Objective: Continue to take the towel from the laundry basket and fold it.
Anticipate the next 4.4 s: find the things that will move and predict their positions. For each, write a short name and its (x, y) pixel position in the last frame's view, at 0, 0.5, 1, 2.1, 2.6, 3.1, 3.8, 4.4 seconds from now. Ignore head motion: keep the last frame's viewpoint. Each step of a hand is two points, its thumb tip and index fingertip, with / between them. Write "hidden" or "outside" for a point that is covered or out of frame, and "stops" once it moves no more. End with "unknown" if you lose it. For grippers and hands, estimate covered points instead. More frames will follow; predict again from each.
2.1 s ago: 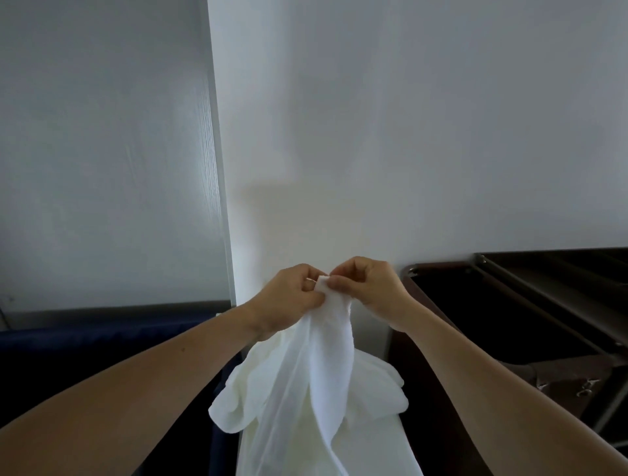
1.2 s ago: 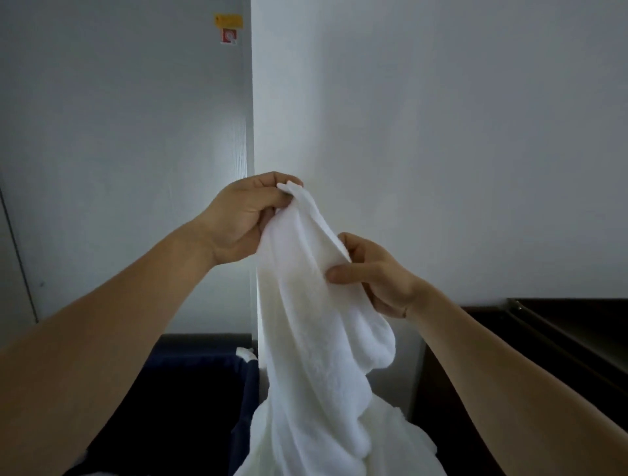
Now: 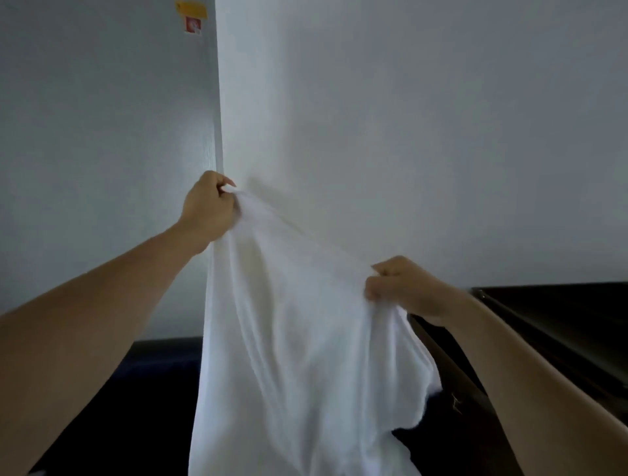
white towel: (304, 353) (308, 379) (311, 390) (318, 394) (323, 397) (317, 425) (310, 396) (314, 396)
left hand: (221, 192)/(230, 185) (235, 222)/(244, 219) (264, 223)/(269, 219) (265, 230)/(269, 227) (284, 269)/(304, 278) (329, 325)/(323, 325) (261, 264)/(248, 280) (303, 251)/(295, 262)
right hand: (360, 295)/(370, 301) (388, 354)/(413, 366) (397, 401)/(418, 417) (404, 388)/(406, 366) (374, 320)/(377, 326) (327, 323)/(336, 319) (416, 357)/(423, 351) (359, 369)/(364, 343)

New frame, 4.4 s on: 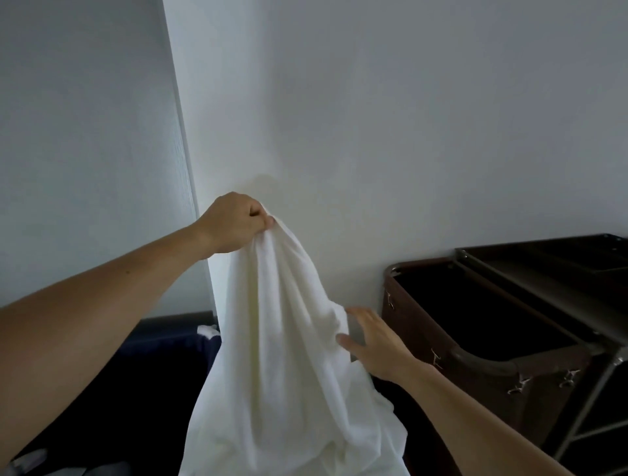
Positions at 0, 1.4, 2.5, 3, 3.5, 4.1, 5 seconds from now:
white towel: (289, 363) (295, 365) (296, 387) (273, 363) (272, 350) (262, 183) (277, 209)
left hand: (271, 217)/(263, 230) (201, 253)/(201, 261) (290, 266)/(289, 266) (230, 214)/(236, 206) (204, 202)/(208, 195) outside (111, 27)/(127, 28)
right hand: (337, 334)/(342, 308) (414, 284)/(416, 275) (315, 266)/(302, 246) (317, 341)/(322, 304) (340, 301)/(357, 317) outside/(379, 12) (399, 23)/(409, 60)

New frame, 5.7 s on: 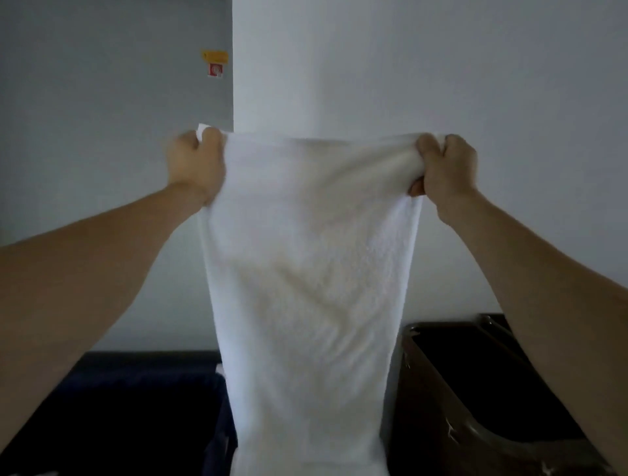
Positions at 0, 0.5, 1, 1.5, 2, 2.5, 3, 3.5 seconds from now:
white towel: (312, 290) (313, 321) (316, 359) (324, 273) (310, 294) outside outside outside
left hand: (211, 133)/(211, 155) (186, 155)/(192, 175) (213, 220)/(213, 235) (223, 134)/(225, 142) (180, 183)/(176, 201) (143, 388)/(143, 411) (228, 426)/(229, 439) (250, 448)/(252, 454)
right hand: (422, 134)/(424, 154) (420, 195)/(428, 187) (406, 242)/(411, 238) (403, 164)/(411, 160) (423, 213)/(433, 215) (452, 437)/(463, 443) (391, 449)/(398, 447) (384, 459)/(389, 461)

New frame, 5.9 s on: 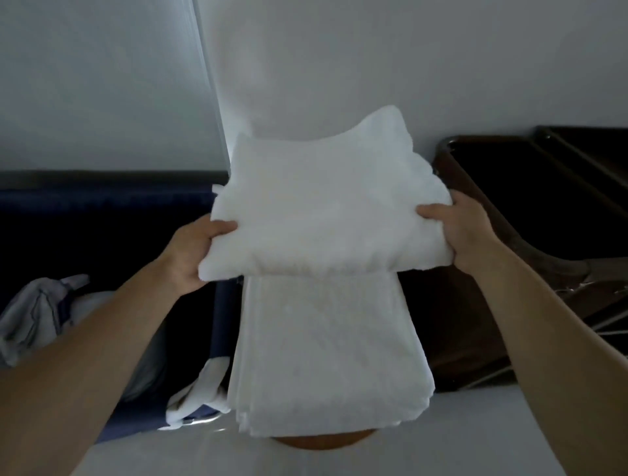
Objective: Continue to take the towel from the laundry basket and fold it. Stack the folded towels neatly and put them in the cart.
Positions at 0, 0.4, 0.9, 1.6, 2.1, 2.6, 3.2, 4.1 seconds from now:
white towel: (329, 206) (326, 314) (326, 315) (328, 308) stops
white bedding bundle with dark piping: (69, 319) (69, 319) (69, 319) (69, 319) (69, 319) (69, 319) (69, 319) (52, 332)
left hand: (234, 224)/(243, 215) (250, 350)/(248, 348) (245, 355)/(236, 346) (310, 359)/(293, 322) (258, 305)/(240, 276) (46, 306)/(22, 284) (9, 301)/outside (51, 302)/(35, 312)
right hand: (411, 208)/(421, 194) (405, 329)/(413, 332) (412, 334)/(419, 343) (359, 348)/(369, 314) (296, 309)/(309, 277) (138, 295)/(164, 262) (73, 301)/(107, 282) (43, 339)/(52, 333)

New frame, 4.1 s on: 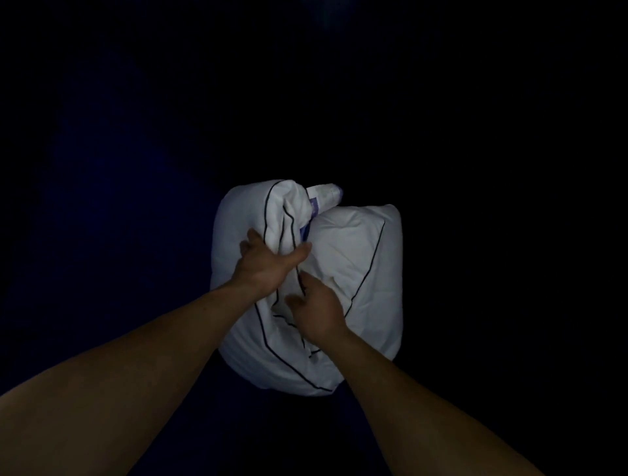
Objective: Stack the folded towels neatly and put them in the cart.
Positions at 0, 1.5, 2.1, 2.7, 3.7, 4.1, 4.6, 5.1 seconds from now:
white bedding bundle with dark piping: (306, 287) (315, 286) (319, 291) outside hidden hidden (526, 407) (618, 467)
left hand: (314, 242)/(259, 229) (323, 262)/(300, 248) (318, 259)/(316, 260) unknown
right hand: (293, 294)/(294, 277) (381, 260)/(397, 251) (366, 265)/(367, 268) unknown

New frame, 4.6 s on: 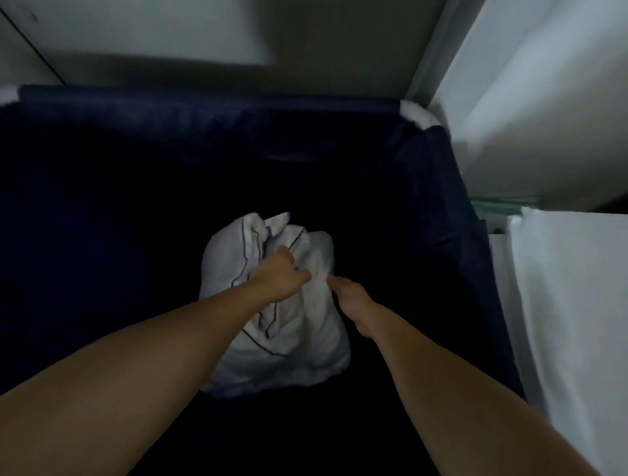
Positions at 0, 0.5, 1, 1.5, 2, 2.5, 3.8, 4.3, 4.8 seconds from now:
white towel: (584, 324) (584, 324) (584, 324) (584, 324) (584, 324) (591, 306) (584, 300) (579, 297) (591, 298)
white bedding bundle with dark piping: (275, 309) (316, 325) stops
left hand: (308, 270)/(290, 256) (450, 265)/(426, 248) outside outside outside outside/(557, 471) (545, 446)/(559, 456) (532, 452)/(534, 445) outside/(582, 406)
right hand: (326, 274)/(328, 280) (516, 298)/(500, 280) outside outside outside outside outside outside outside

